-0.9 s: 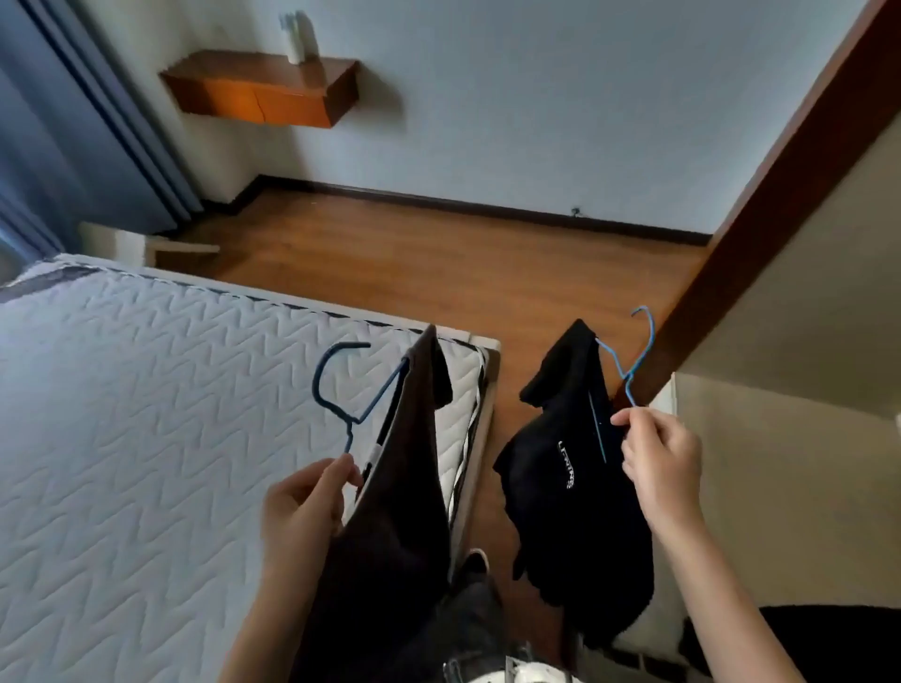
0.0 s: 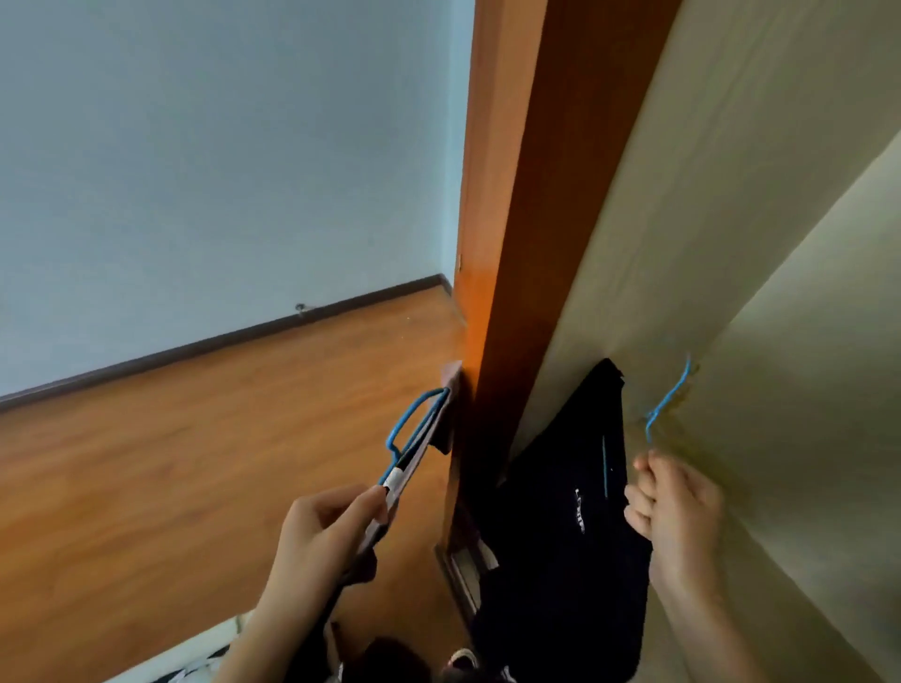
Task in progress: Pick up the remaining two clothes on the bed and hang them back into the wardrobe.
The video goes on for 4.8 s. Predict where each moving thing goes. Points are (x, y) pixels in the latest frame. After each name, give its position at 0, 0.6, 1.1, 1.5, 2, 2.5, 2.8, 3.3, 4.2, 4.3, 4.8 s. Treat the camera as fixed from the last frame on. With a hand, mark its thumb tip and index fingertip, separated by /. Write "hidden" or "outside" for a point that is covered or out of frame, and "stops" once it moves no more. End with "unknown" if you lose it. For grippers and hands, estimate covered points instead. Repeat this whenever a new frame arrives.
gray-brown T-shirt on blue hanger: (369, 542) (362, 474) (345, 604) (423, 673) outside outside outside outside outside stops
black logo T-shirt on blue hanger: (563, 542) (561, 513) outside outside hidden hidden hidden hidden hidden hidden hidden
left hand: (386, 487)/(381, 529) (377, 403)/(365, 433) (341, 572)/(317, 622) (466, 611)/outside outside unknown
right hand: (646, 462)/(638, 474) (688, 473)/(670, 479) (739, 602)/(725, 628) outside unknown

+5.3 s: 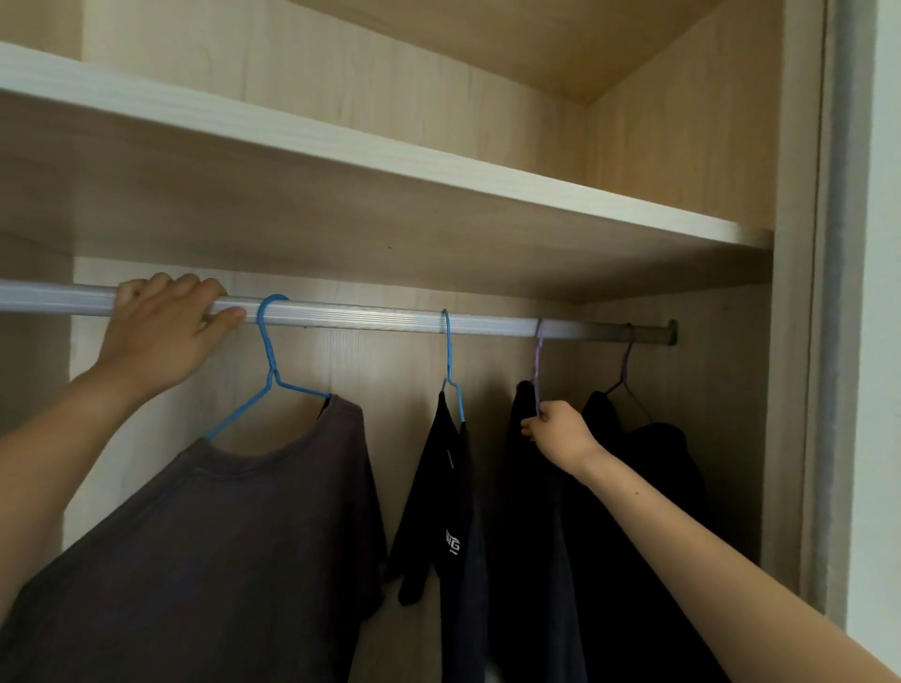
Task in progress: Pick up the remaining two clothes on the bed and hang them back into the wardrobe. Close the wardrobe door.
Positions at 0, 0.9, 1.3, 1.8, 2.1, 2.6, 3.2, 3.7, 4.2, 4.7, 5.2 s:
navy garment on dark hanger: (648, 563) (650, 563) (623, 547) (641, 658) (641, 658) (641, 658) (641, 658) hidden hidden hidden hidden
white sliding wardrobe door: (873, 380) (873, 380) (873, 380) (873, 380) (873, 380) (873, 380) outside outside outside hidden hidden
left hand: (236, 304)/(214, 311) (236, 305)/(214, 310) (232, 305)/(212, 310) (235, 654)/(266, 629) outside outside outside outside unknown
right hand: (532, 421)/(526, 426) (628, 420)/(623, 420) (608, 410)/(607, 422) outside/(446, 681) outside outside outside outside outside outside unknown

